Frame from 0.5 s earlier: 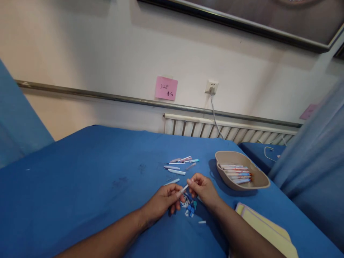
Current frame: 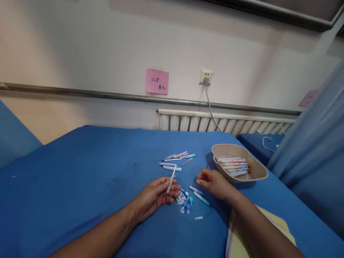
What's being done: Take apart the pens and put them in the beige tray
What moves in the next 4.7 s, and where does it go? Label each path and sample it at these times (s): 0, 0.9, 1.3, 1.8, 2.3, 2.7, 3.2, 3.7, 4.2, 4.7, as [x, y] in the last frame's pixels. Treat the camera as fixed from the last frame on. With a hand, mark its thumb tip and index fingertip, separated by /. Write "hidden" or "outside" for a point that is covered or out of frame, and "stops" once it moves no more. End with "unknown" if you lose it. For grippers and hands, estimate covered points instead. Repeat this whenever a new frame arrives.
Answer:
translucent grey pen top section: [188, 161] [189, 167] [185, 168] [185, 170] [184, 174] stops
left hand: [173, 181]/[176, 183] [171, 179]/[170, 181] [169, 177]/[168, 178] [170, 181]/[170, 181] [170, 183]/[171, 182] [167, 177]/[169, 181] [169, 181]/[166, 176] [166, 175]/[166, 175] [169, 181]/[165, 182] [169, 183]/[166, 179]
right hand: [197, 182]/[199, 183] [193, 169]/[191, 168] [190, 169]/[189, 170] [190, 166]/[189, 169] [183, 173]/[181, 175] [182, 178]/[181, 177] stops

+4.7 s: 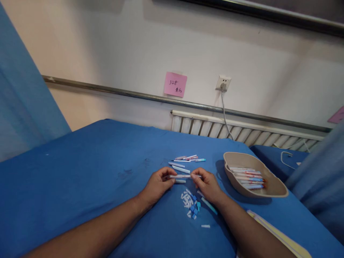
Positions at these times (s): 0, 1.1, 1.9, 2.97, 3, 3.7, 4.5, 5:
white pen barrel with refill: [181, 176] [243, 169] [240, 168] hidden hidden hidden hidden hidden
left hand: [178, 181]/[176, 176] [182, 183]/[180, 181] [181, 182]/[180, 181] [167, 164]/[166, 163] [167, 164]/[166, 163] [172, 175]/[172, 173] [171, 177]/[172, 179] [171, 176]/[173, 178]
right hand: [192, 176]/[192, 179] [261, 174]/[251, 168] [254, 171]/[248, 169] [206, 181]/[200, 180] [205, 181]/[199, 180] [203, 180]/[198, 179] [185, 175]/[186, 173] [184, 175]/[186, 175]

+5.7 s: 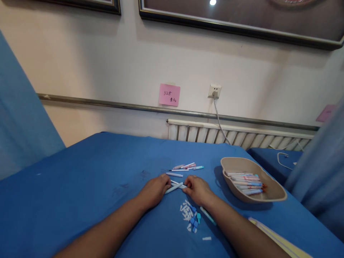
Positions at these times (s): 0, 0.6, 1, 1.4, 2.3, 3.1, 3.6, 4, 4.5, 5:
thin white ink refill: hidden [177, 186] [177, 187] [179, 188] [180, 188] [180, 184] [180, 177] [180, 179] [180, 179] [179, 183]
left hand: [170, 185]/[170, 188] [168, 179]/[168, 179] [169, 179]/[169, 181] [169, 180]/[169, 183] [169, 180]/[170, 182] [169, 179]/[170, 180] [168, 177]/[168, 177] [169, 179]/[170, 180] [169, 180]/[170, 181] [173, 182]/[174, 184]
right hand: [184, 190]/[185, 185] [184, 191]/[186, 189] [185, 193]/[186, 191] [187, 194]/[188, 190] [189, 189]/[189, 190] [190, 189]/[186, 189] [190, 178]/[190, 183] [190, 179]/[190, 183] [190, 178]/[190, 183] [187, 182]/[187, 187]

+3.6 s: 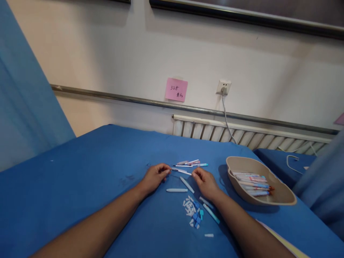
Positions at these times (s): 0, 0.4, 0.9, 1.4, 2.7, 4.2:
light blue pen barrel: [177, 190] [177, 190] [177, 190] [177, 190] [180, 182] [187, 191]
thin white ink refill: [183, 172] [183, 174] [183, 174] [183, 178] [195, 180] [196, 195]
left hand: [171, 171]/[172, 171] [172, 173]/[173, 174] [172, 174]/[173, 175] [176, 177]/[177, 179] [177, 184]/[177, 185] [188, 194]/[187, 193]
right hand: [194, 174]/[193, 179] [193, 175]/[193, 179] [194, 174]/[193, 179] [190, 177]/[190, 183] [200, 183]/[200, 187] [199, 186]/[192, 183]

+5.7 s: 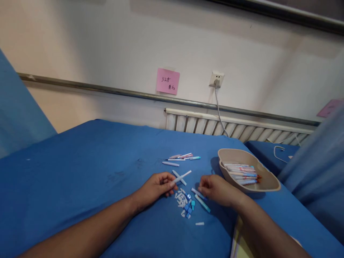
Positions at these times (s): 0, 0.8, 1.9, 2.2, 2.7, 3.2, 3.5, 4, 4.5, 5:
light blue pen barrel: [180, 178] [172, 176] [173, 177] [171, 178] [171, 180] [173, 183] [177, 179] [179, 180] [173, 182] [172, 181]
teal-ended pen top section: [203, 204] [197, 183] [197, 180] [198, 171] [193, 177] [191, 183] stops
left hand: [178, 184]/[177, 184] [175, 179]/[173, 177] [176, 181]/[175, 179] [176, 181]/[174, 180] [176, 183]/[176, 183] [178, 187]/[177, 186] [175, 173]/[176, 179] [178, 179]/[174, 184] [179, 188]/[176, 180] [177, 183]/[174, 181]
right hand: [197, 190]/[201, 193] [195, 181]/[198, 182] [200, 183]/[199, 181] [202, 168]/[200, 172] [193, 178]/[192, 179] [188, 185]/[186, 186] [187, 181]/[185, 181] [187, 182]/[185, 181] [189, 184]/[186, 185] [190, 185]/[188, 182]

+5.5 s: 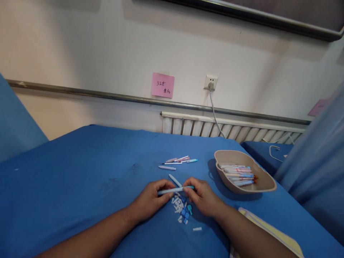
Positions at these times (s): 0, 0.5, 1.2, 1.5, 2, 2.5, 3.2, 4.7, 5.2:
light blue pen barrel: [169, 191] [169, 178] [167, 182] [170, 185] [169, 187] [169, 188] [170, 182] [170, 189] [170, 191]
teal-ended pen top section: [188, 188] [177, 171] [177, 176] [180, 179] [182, 182] [182, 183] [179, 175] [184, 186] [185, 189]
small teal pen cap: [190, 208] [190, 208] [191, 185] [192, 176] [191, 178] [189, 180] [192, 196] [195, 196] [195, 196]
left hand: [174, 195]/[177, 192] [171, 181]/[170, 182] [171, 187]/[168, 183] [172, 190]/[170, 186] [173, 191]/[171, 188] [173, 192]/[172, 190] [173, 187]/[169, 185] [174, 192]/[175, 193] [173, 195]/[175, 196]
right hand: [185, 190]/[184, 193] [190, 187]/[192, 193] [190, 202]/[187, 200] [193, 177]/[191, 173] [190, 181]/[190, 177] [189, 185]/[188, 180] [192, 195]/[190, 193] [198, 187]/[197, 186] [197, 191]/[196, 187]

